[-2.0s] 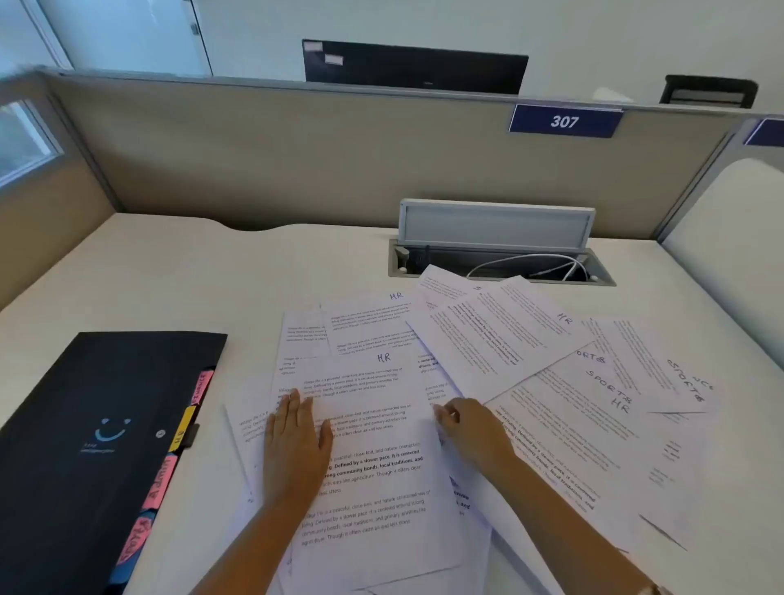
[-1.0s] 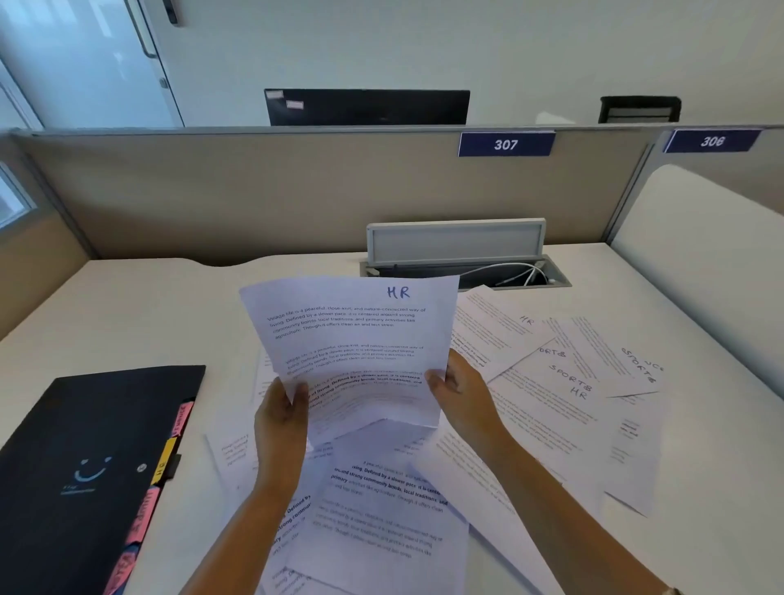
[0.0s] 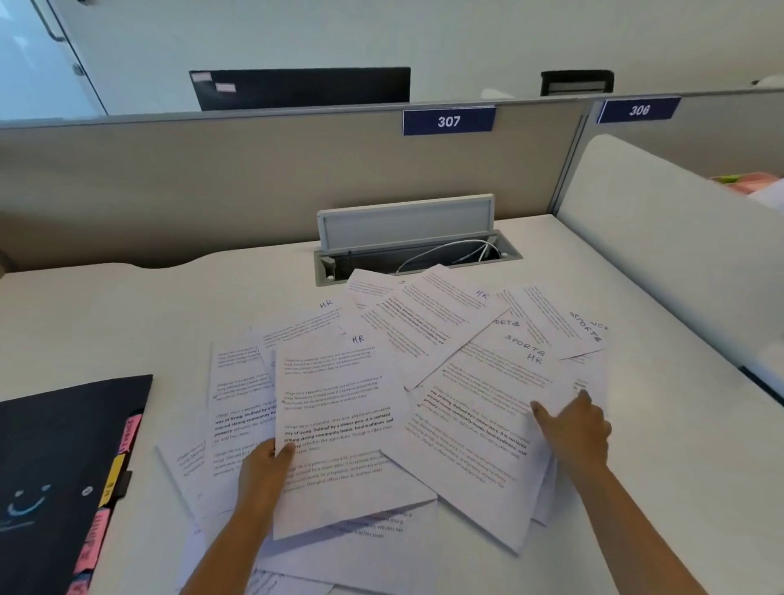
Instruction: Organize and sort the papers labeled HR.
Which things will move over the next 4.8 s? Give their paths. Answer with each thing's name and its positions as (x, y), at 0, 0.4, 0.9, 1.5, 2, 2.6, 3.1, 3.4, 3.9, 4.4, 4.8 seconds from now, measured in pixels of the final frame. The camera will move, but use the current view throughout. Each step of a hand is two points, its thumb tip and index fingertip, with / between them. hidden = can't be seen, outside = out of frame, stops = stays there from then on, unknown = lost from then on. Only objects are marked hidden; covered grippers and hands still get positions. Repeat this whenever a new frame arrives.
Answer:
printed sheet labeled HR: (341, 429) (339, 432) (340, 433) (339, 432) (344, 430) (289, 430) (315, 349) (328, 329) (327, 205) hidden hidden
printed sheet labeled HR: (480, 436) (481, 438) (474, 436) (463, 432) (537, 385) (366, 389) (354, 441) (354, 447) (341, 329) (353, 351) (331, 349)
left hand: (289, 442)/(298, 450) (290, 440)/(297, 446) (289, 443)/(297, 449) (288, 443)/(297, 449) (288, 442)/(297, 449) (273, 431)/(294, 432) (292, 446)/(299, 434) (295, 447)/(305, 430) (287, 370)/(288, 337) (303, 374)/(297, 356) (299, 381)/(303, 379)
right hand: (534, 405)/(585, 396) (526, 395)/(576, 398) (550, 354)/(574, 379) (522, 396)/(525, 395) (557, 311)/(578, 332) (442, 352)/(429, 342) (412, 393)/(419, 369) (418, 398)/(410, 384) (406, 309)/(410, 286) (398, 365)/(406, 329) (410, 376)/(404, 352)

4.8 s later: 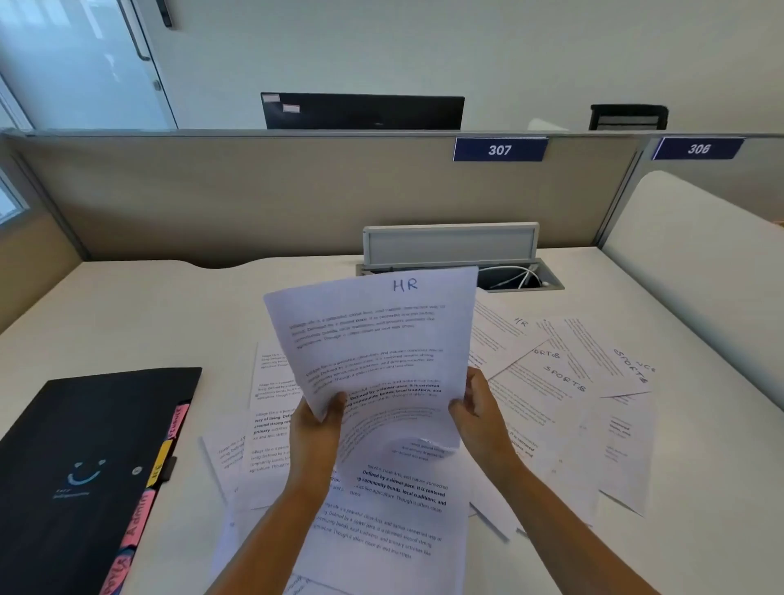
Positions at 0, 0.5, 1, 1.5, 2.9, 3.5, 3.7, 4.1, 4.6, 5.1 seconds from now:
printed sheet labeled HR: (382, 362) (367, 437) (364, 440) (365, 439) hidden hidden hidden hidden hidden hidden
printed sheet labeled HR: (502, 334) (502, 334) (459, 337) (460, 332) (373, 434) (398, 384) (415, 338) (412, 370) (416, 365) (368, 403)
left hand: (344, 389)/(347, 388) (325, 434)/(329, 419) (322, 437)/(324, 425) (322, 437)/(323, 426) (314, 430)/(319, 420) (339, 384)/(343, 363) (349, 365)/(354, 346) (375, 387)/(366, 369) (376, 405)/(375, 393) (308, 417)/(315, 416)
right hand: (450, 397)/(446, 372) (478, 399)/(476, 400) (471, 384)/(469, 394) (464, 383)/(462, 375) (449, 447)/(446, 453) (458, 388)/(455, 367) (473, 361)/(473, 341) (467, 400)/(469, 362) (474, 411)/(473, 384) (462, 415)/(463, 387)

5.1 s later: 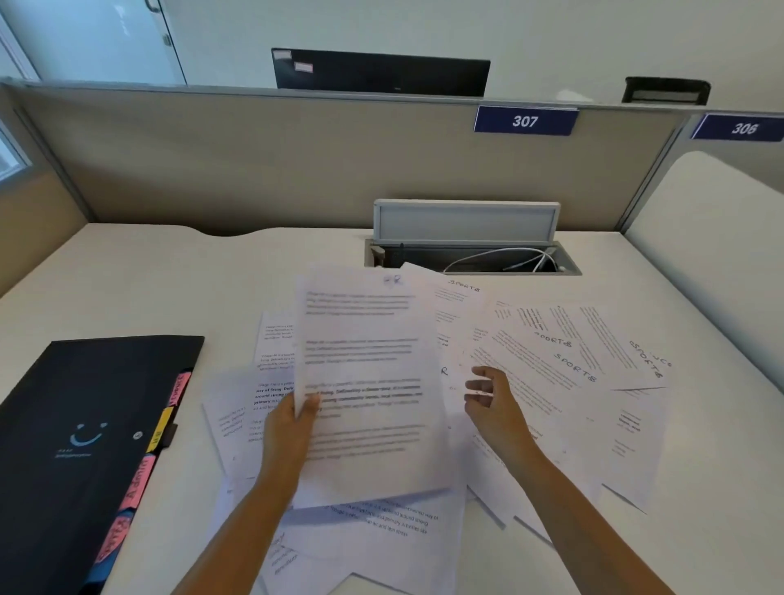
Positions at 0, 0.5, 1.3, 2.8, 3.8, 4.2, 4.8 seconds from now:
printed sheet labeled HR: (370, 386) (330, 410) (332, 412) hidden hidden hidden hidden
printed sheet labeled HR: (346, 309) (346, 309) (387, 342) (363, 416) (402, 363) stops
left hand: (309, 394)/(316, 392) (279, 418)/(283, 420) (279, 419)/(283, 420) (294, 421)/(297, 418) (335, 389)/(336, 371) (358, 356)/(351, 336) (356, 410)/(360, 401)
right hand: (467, 400)/(470, 372) (445, 395)/(460, 383) (442, 394)/(432, 385) (425, 470)/(419, 438) (418, 382)/(425, 358) (430, 373)/(436, 338) (423, 414)/(423, 406)

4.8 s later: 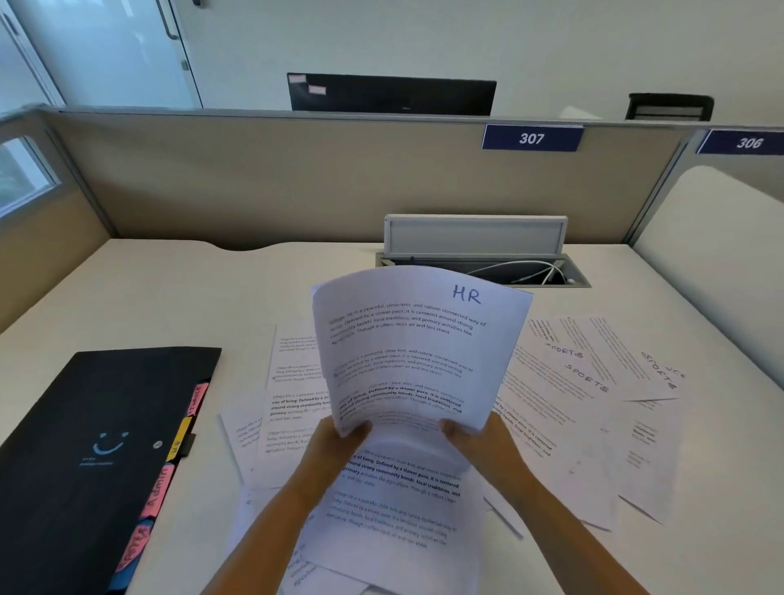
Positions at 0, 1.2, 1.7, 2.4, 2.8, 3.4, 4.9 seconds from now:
printed sheet labeled HR: (414, 368) (365, 402) (361, 402) (361, 401) (346, 402) hidden hidden
printed sheet labeled HR: (398, 503) (398, 503) (419, 461) (477, 346) (439, 361) (376, 419) (453, 356)
left hand: (371, 420)/(375, 411) (327, 438)/(329, 424) (326, 438)/(326, 422) (325, 439)/(327, 423) (326, 438)/(326, 424) (330, 428)/(332, 421) (381, 350)/(378, 339)
right hand: (437, 424)/(437, 416) (479, 465)/(479, 457) (473, 452)/(469, 438) (554, 380)/(546, 355) (508, 346)/(503, 328) (444, 425)/(442, 410) (463, 364)/(475, 339)

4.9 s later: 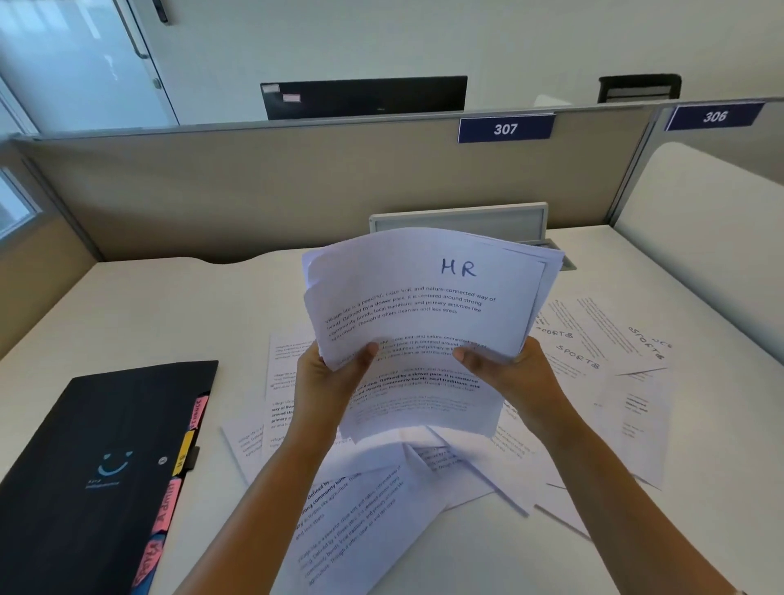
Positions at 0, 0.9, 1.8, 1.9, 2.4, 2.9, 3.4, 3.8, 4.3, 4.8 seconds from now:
printed sheet labeled HR: (426, 334) (435, 400) (430, 370) (443, 376) (464, 398) (461, 398) (464, 398) (462, 365) (461, 326) (444, 258)
printed sheet labeled HR: (284, 386) (284, 386) (284, 386) (284, 386) (324, 392) (323, 391) (332, 353) (447, 397) (455, 417) (428, 384)
left hand: (373, 346)/(369, 335) (363, 429)/(363, 422) (341, 409)/(353, 416) (322, 414)/(334, 418) (306, 437)/(257, 426) (286, 434)/(270, 427) (271, 398)/(286, 408) (379, 418)/(390, 425) (386, 433)/(389, 431) (382, 396)/(387, 388)
right hand: (453, 352)/(463, 326) (453, 437)/(448, 410) (479, 405)/(473, 389) (492, 410)/(487, 393) (506, 417)/(506, 414) (505, 411)/(504, 412) (509, 415)/(503, 416) (503, 413)/(501, 422) (518, 418)/(504, 415) (493, 399)/(479, 373)

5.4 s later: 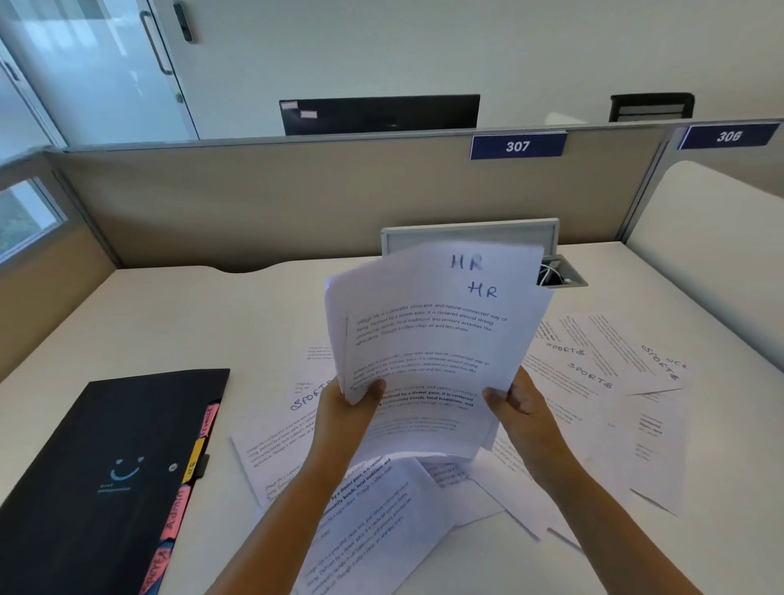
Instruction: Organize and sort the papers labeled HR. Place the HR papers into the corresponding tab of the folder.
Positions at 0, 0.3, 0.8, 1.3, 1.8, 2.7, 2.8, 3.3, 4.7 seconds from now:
printed sheet labeled HR: (429, 368) (425, 370) (433, 370) (402, 386) (405, 423) (406, 421) (405, 417) (409, 367) (327, 403)
black expanding folder with smiley face: (122, 475) (122, 475) (122, 475) (122, 475) (99, 488) (77, 475) (84, 473) (162, 433) (231, 425)
left hand: (383, 377)/(382, 369) (387, 398)/(381, 382) (378, 413)/(381, 404) (298, 426)/(293, 418) (174, 509)/(136, 495) (88, 499)/(99, 476) (45, 498)/(62, 464) (90, 425)/(104, 419) (235, 395)/(236, 391)
right hand: (481, 386)/(475, 355) (470, 408)/(466, 377) (459, 434)/(456, 422) (453, 443)/(444, 409) (449, 463)/(445, 434) (449, 467)/(448, 434) (450, 467)/(448, 436) (432, 430)/(438, 392) (361, 443)/(375, 394)

